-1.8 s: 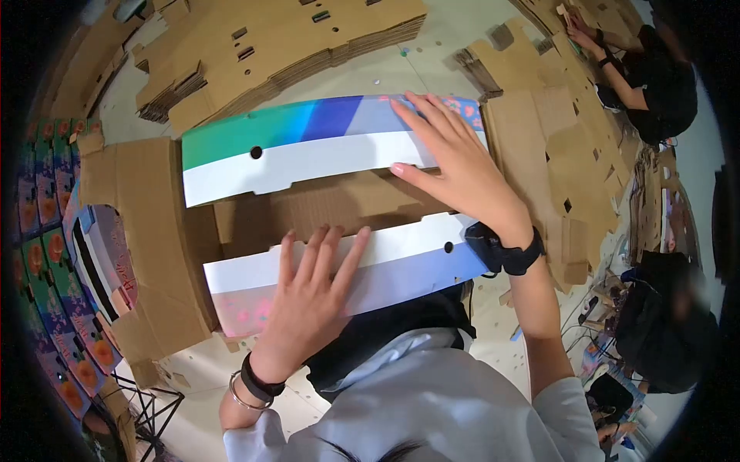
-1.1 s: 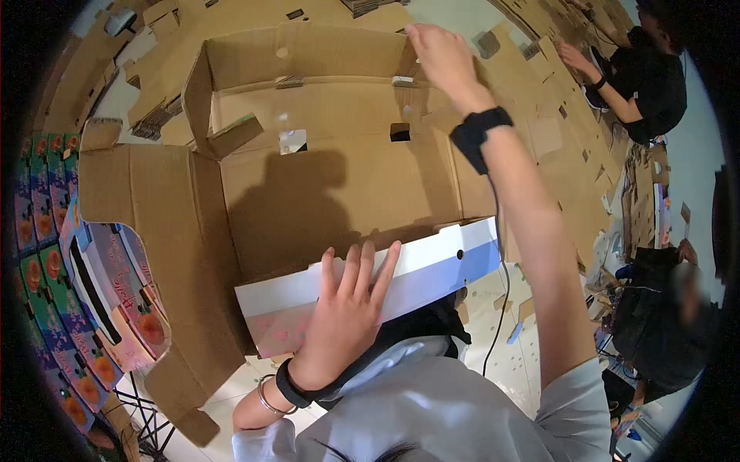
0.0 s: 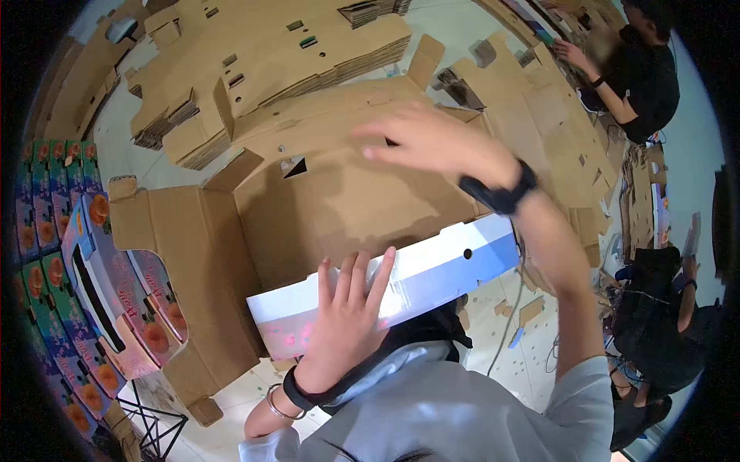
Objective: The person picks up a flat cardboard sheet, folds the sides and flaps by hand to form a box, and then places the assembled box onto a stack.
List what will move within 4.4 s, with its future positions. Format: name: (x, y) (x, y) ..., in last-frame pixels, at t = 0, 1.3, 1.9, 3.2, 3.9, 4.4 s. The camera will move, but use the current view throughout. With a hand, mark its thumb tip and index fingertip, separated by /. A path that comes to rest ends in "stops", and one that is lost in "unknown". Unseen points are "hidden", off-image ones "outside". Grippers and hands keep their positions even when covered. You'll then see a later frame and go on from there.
printed cardboard peach box: (353, 208) outside outside (264, 21) stops
printed cardboard peach box: (102, 289) (102, 289) (102, 289) (102, 289) (88, 262) (284, 169)

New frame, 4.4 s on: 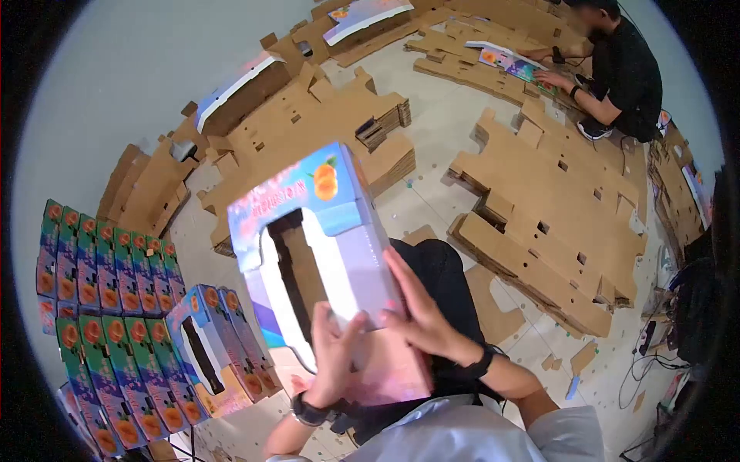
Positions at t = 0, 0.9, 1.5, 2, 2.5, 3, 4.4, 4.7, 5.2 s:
printed cardboard peach box: (318, 277) (375, 313) (375, 312) (376, 312) (371, 301) (372, 285) (362, 286) (368, 285) (371, 285)
left hand: (368, 319)/(349, 309) (428, 334)/(418, 311) (427, 334)/(414, 309) (421, 331)/(415, 308) (387, 301)/(391, 291) (381, 262)/(376, 252) (415, 276)/(418, 278) (422, 250)/(425, 280) (427, 265)/(430, 283)
right hand: (380, 315)/(391, 254) (436, 333)/(445, 329) (444, 336)/(458, 333) (438, 341)/(458, 337) (430, 376)/(403, 365) (403, 360)/(408, 307) (446, 329)/(408, 310) (435, 339)/(408, 316) (427, 338)/(424, 335)

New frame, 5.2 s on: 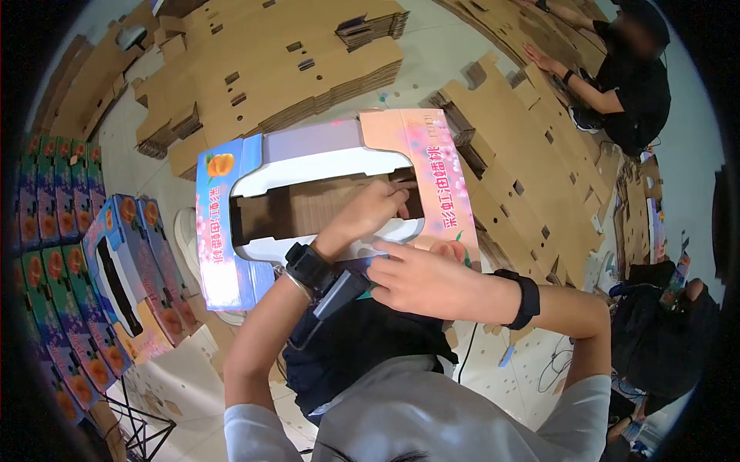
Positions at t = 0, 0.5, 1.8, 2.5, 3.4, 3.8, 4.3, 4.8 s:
printed cardboard peach box: (330, 208) (335, 204) (344, 194) (344, 195) (297, 267) (301, 249) (300, 240) (306, 238)
left hand: (406, 195)/(403, 217) (409, 195)/(406, 213) (369, 286)/(353, 256) (373, 282)/(350, 257) (343, 263)/(359, 228) (377, 286)/(394, 254) (393, 179)/(408, 145) (391, 170)/(404, 140)
right hand: (398, 291)/(394, 286) (402, 295)/(398, 286) (400, 259)/(405, 249) (408, 288)/(434, 287) (386, 281)/(378, 248) (403, 220)/(382, 200) (413, 209)/(411, 192) (393, 299)/(370, 293)

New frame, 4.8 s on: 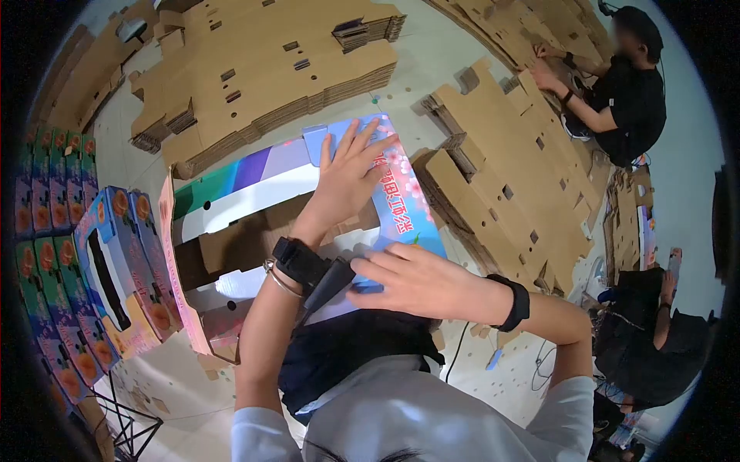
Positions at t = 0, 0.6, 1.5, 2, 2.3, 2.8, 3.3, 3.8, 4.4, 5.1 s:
printed cardboard peach box: (295, 233) (295, 232) (296, 229) (306, 224) (310, 222) (304, 230) (312, 228) (313, 233) (310, 180) outside
left hand: (381, 169)/(395, 140) (385, 174)/(400, 146) (372, 165)/(382, 138) (313, 281)/(294, 245) (327, 277)/(304, 241) (344, 280)/(324, 243) (352, 278)/(331, 241) (237, 319)/(215, 292) (149, 319)/(133, 325) unknown
right hand: (379, 296)/(357, 289) (377, 309)/(364, 301) (373, 331)/(360, 308) (412, 293)/(400, 283) (520, 223)/(522, 206) (445, 224)/(444, 212) (440, 223)/(438, 193) (432, 273)/(435, 255) (520, 233)/(498, 199) unknown

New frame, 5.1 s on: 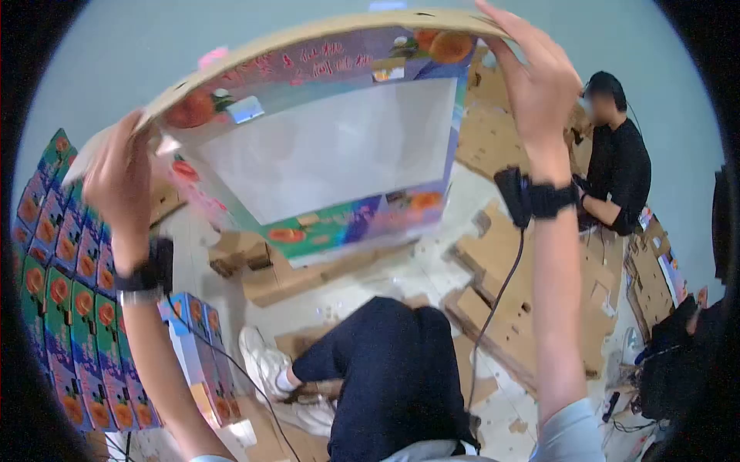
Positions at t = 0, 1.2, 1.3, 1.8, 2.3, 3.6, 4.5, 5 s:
printed cardboard peach box: (324, 150) (318, 205) stops
printed cardboard peach box: (185, 358) (185, 358) (185, 358) (177, 359) (152, 216) (386, 318) (380, 315) (378, 321)
left hand: (145, 143)/(145, 121) (257, 313)/(238, 295) (227, 323)/(209, 307) (179, 382)/(186, 392) (134, 292)/(147, 314) (356, 366)/(360, 368) (369, 367)/(360, 354) (411, 374)/(397, 346)
right hand: (477, 55)/(470, 33) (401, 329)/(397, 309) (403, 328)/(397, 309) (408, 326)/(403, 307) (410, 327)/(406, 309) (409, 358)/(402, 332) (410, 335)/(397, 330) (432, 350)/(432, 344)

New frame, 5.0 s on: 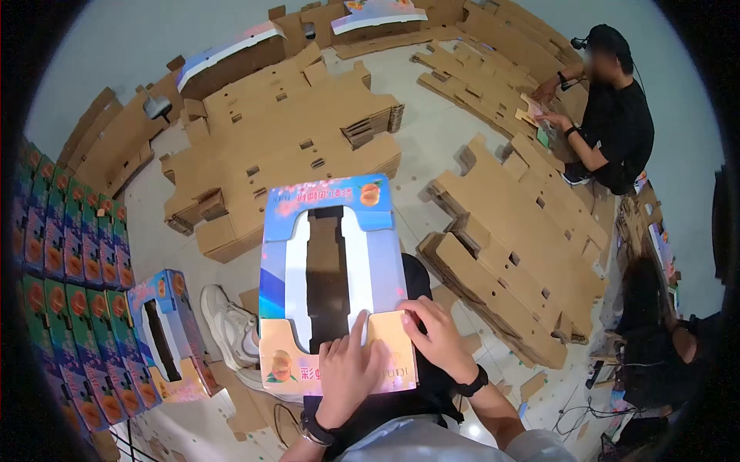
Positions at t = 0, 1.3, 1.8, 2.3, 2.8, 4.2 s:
printed cardboard peach box: (333, 283) (332, 284) (327, 292) (336, 285) (336, 285) (321, 294)
left hand: (378, 347)/(360, 313) (292, 316)/(284, 286) (384, 362)/(369, 345) (389, 325)/(386, 308) (385, 317)/(374, 313) (375, 306)/(365, 292)
right hand: (403, 318)/(403, 310) (360, 391)/(339, 363) (442, 322)/(402, 307) (391, 377)/(374, 364) (372, 378)/(352, 364) (373, 351)/(368, 345)

